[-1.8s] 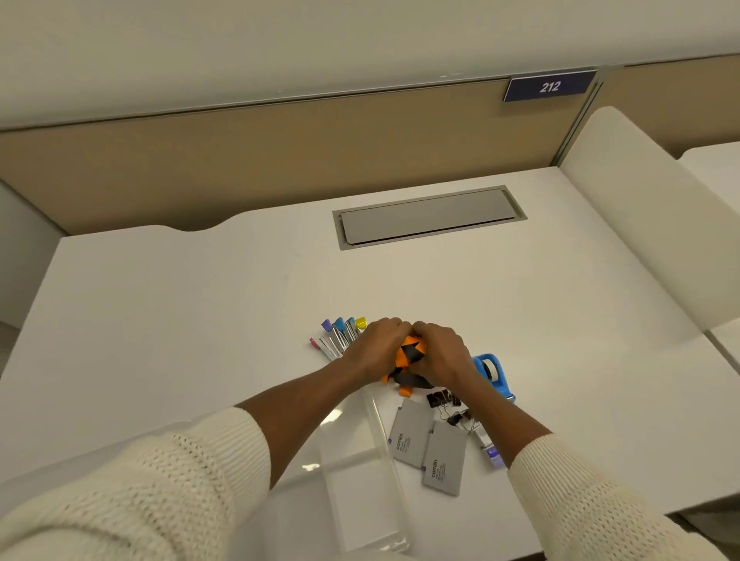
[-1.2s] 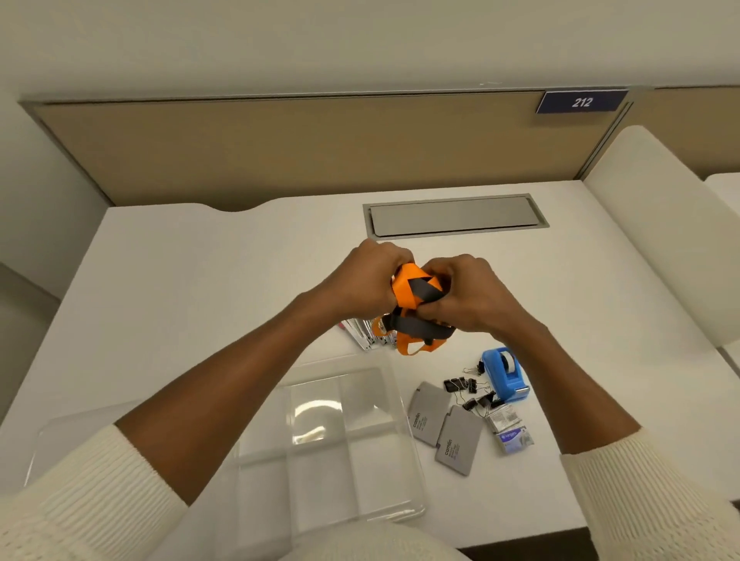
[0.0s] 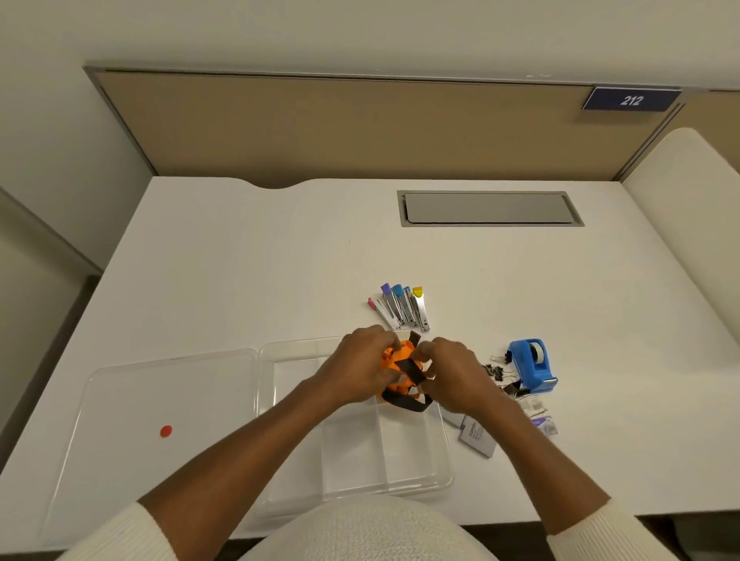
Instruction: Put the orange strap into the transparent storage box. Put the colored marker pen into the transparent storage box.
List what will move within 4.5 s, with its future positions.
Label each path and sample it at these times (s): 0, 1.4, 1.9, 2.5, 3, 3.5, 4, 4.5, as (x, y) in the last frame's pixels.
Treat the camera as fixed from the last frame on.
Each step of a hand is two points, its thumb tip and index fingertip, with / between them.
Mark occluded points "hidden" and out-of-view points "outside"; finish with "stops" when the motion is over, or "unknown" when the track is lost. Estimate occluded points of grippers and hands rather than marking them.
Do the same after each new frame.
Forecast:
orange and black strap: (404, 372) (397, 366) (393, 357) stops
blue and yellow marker pens: (412, 307) (412, 307) (412, 307) (412, 307) (411, 299) (422, 297) (451, 304) (457, 305)
purple marker pen: (392, 302) (392, 302) (392, 302) (392, 302) (394, 288) (405, 286) (410, 280) (418, 286)
left hand: (401, 372)/(398, 345) (388, 386)/(389, 377) (394, 386)/(393, 360) (406, 306)/(383, 293) (406, 299)/(380, 284) (409, 288)/(395, 281) (426, 300)/(391, 279) (409, 305)/(399, 281)
right hand: (419, 382)/(411, 359) (413, 384)/(408, 367) (412, 382)/(401, 360) (408, 314)/(429, 288) (406, 317)/(408, 285) (406, 302)/(416, 286) (442, 308)/(450, 292) (445, 310)/(455, 295)

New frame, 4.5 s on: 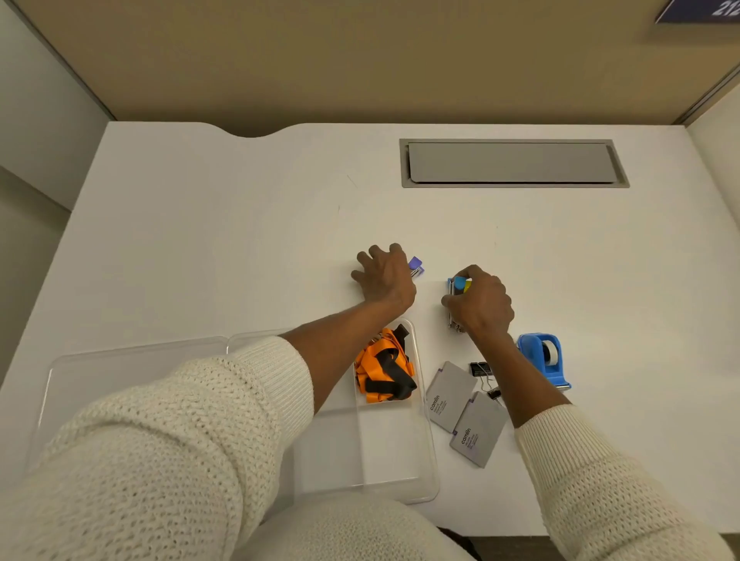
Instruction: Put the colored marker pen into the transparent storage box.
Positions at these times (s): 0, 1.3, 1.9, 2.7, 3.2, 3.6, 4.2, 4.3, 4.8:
blue and yellow marker pens: (458, 296) (311, 365) (303, 378) stops
purple marker pen: (415, 267) (264, 309) (254, 368) (311, 380) (325, 377) (322, 371) stops
pink marker pen: hidden (241, 303) (225, 364) (272, 391) (251, 387) (247, 380) (309, 369) (321, 371) (324, 397)
left hand: (404, 289)/(393, 260) (265, 307)/(253, 305) (256, 366)/(241, 366) (311, 401)/(293, 388) (265, 390)/(243, 366) (254, 380)/(250, 370) (299, 391)/(285, 376) (292, 392)/(276, 375) (286, 399)/(278, 399)
right hand: (445, 297)/(458, 279) (302, 367)/(310, 341) (311, 380)/(306, 346) (301, 382)/(306, 362) (315, 365)/(325, 354) (332, 370)/(331, 346) (317, 359)/(331, 343) (321, 359)/(335, 343) (324, 366)/(334, 349)

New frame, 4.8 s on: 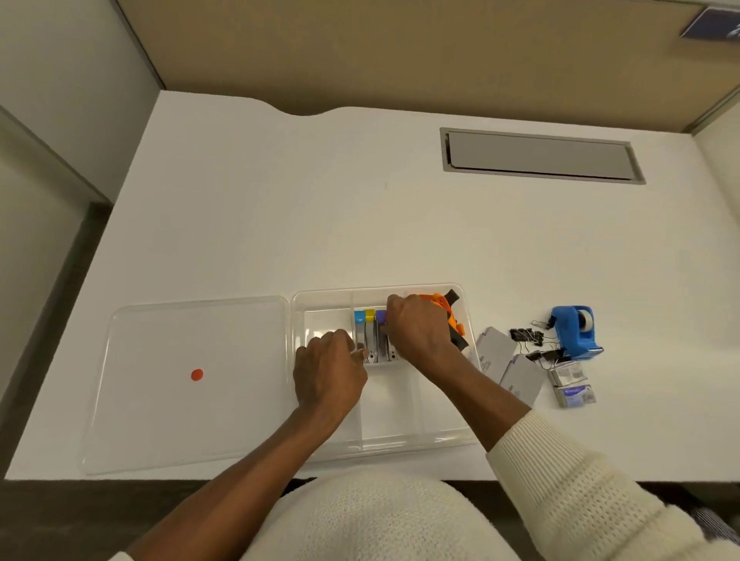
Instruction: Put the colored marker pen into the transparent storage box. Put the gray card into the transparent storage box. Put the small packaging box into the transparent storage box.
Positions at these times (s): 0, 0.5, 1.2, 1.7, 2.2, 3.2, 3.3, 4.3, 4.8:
pink marker pen: (392, 348) (403, 329) stops
gray card: (495, 352) (495, 352) (555, 381) (526, 387) (500, 399) hidden hidden hidden hidden
gray card: (523, 379) (523, 379) (538, 403) (547, 394) (573, 386) (446, 397) (440, 399) (459, 410) (459, 410)
small purple and white box: (576, 396) (576, 396) (576, 396) (576, 396) (576, 396) (576, 396) (576, 396) (578, 401) (621, 434)
left hand: (357, 347)/(348, 348) (385, 348)/(372, 341) (514, 385)/(518, 342) (527, 371)/(522, 351) (480, 370)/(473, 359) (431, 368)/(411, 349) (430, 369)/(413, 349) (565, 381)/(597, 384) (591, 381)/(606, 384)
right hand: (389, 323)/(397, 308) (465, 322)/(463, 314) (521, 384)/(558, 388) (525, 394)/(546, 394) (563, 387)/(573, 383) (446, 413)/(460, 384) (447, 437)/(457, 414) (565, 401)/(599, 399) (605, 430)/(638, 431)

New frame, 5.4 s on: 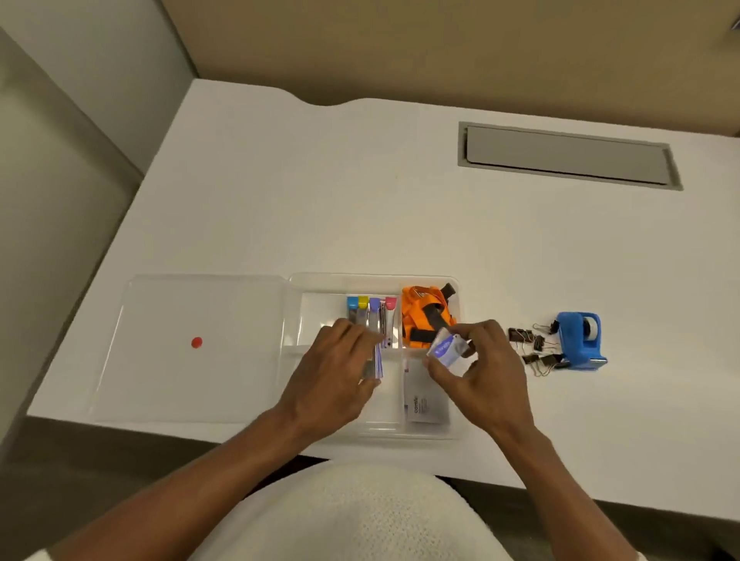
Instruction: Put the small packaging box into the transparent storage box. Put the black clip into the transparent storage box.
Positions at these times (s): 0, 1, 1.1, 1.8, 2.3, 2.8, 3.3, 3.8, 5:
small purple and white box: (447, 348) (390, 383) (382, 384) (381, 396) (383, 410) stops
small white box: (375, 363) (357, 398) (357, 399) (357, 399) (357, 399) (357, 399) (352, 411) stops
left hand: (379, 386)/(380, 342) (350, 391)/(342, 367) (342, 381)/(326, 368) (344, 382)/(331, 386) (347, 383)/(336, 387) (344, 383)/(334, 384) (340, 384)/(334, 383) (338, 385)/(331, 391) (520, 346)/(541, 311)
right hand: (429, 362)/(450, 335) (371, 405)/(383, 361) (373, 406)/(378, 364) (381, 390)/(375, 366) (377, 394)/(373, 373) (364, 389)/(357, 366) (349, 399)/(350, 385) (384, 366)/(374, 351) (530, 368)/(561, 346)

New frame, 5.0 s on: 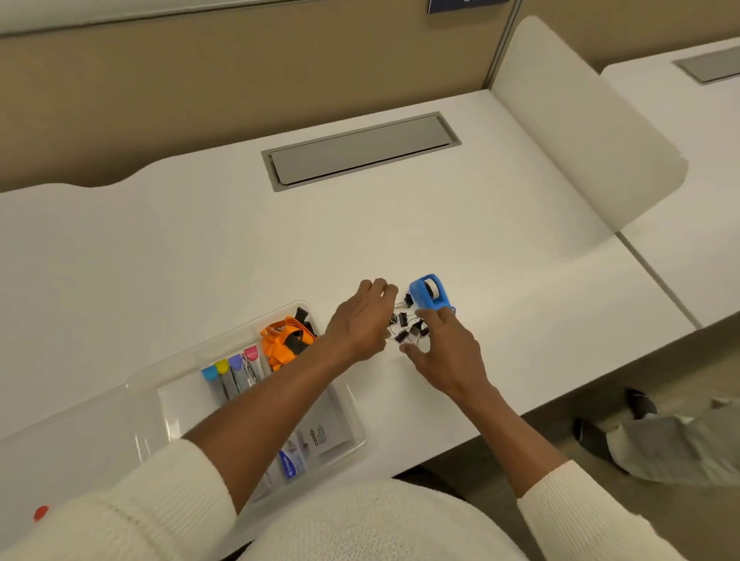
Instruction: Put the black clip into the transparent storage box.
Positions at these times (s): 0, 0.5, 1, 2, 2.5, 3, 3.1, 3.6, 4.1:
bunch of black binder clips: (405, 324) (405, 328) (411, 332) (205, 466) (196, 484) (202, 482) stops
single black binder clip: hidden hidden hidden (418, 342) (418, 342) (418, 342) (418, 342) (426, 340) (302, 365)
left hand: (387, 331)/(390, 292) (392, 327)/(401, 316) (389, 328)/(393, 317) (199, 494)/(190, 478) (184, 503)/(172, 480) (321, 423)/(305, 397) (363, 422)/(344, 366) (386, 430)/(366, 369) (215, 418)/(196, 401)
right hand: (402, 345)/(420, 314) (406, 337)/(414, 332) (416, 344)/(423, 340) (191, 479)/(192, 461) (198, 481)/(176, 469) (359, 350)/(358, 335) (409, 344)/(411, 325) (433, 348)/(436, 346) (304, 375)/(306, 366)

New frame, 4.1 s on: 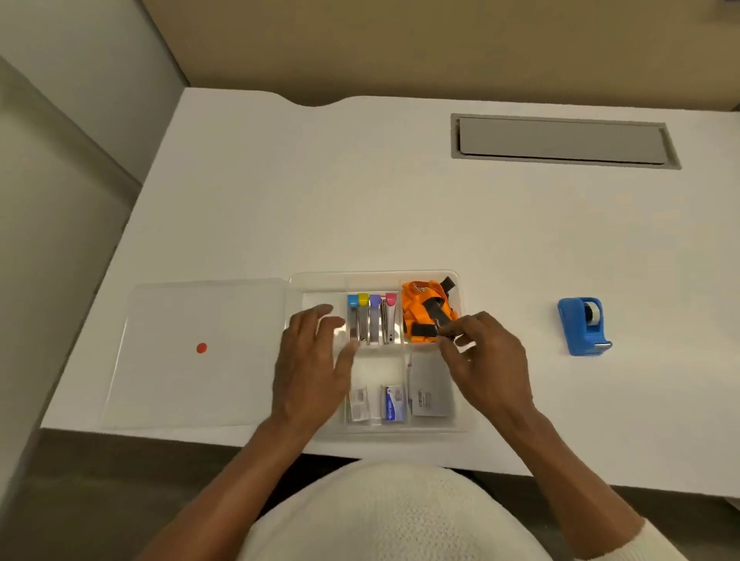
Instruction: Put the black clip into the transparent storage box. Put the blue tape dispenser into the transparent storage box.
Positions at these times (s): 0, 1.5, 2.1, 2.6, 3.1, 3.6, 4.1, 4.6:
blue tape dispenser: (583, 325) (583, 325) (589, 321) (469, 272) (334, 298) (312, 300) (311, 310) (316, 312)
left hand: (351, 343)/(340, 322) (575, 319)/(564, 302) (559, 319)/(568, 305) (446, 255)/(456, 233) (292, 342)/(277, 341) (288, 338)/(276, 336) (274, 332)/(263, 339) (184, 326)/(167, 329)
right hand: (438, 341)/(441, 334) (570, 361)/(632, 345) (575, 342)/(604, 325) (464, 293)/(511, 245) (319, 312)/(339, 274) (295, 316)/(318, 279) (292, 305)/(310, 278) (213, 344)/(224, 299)

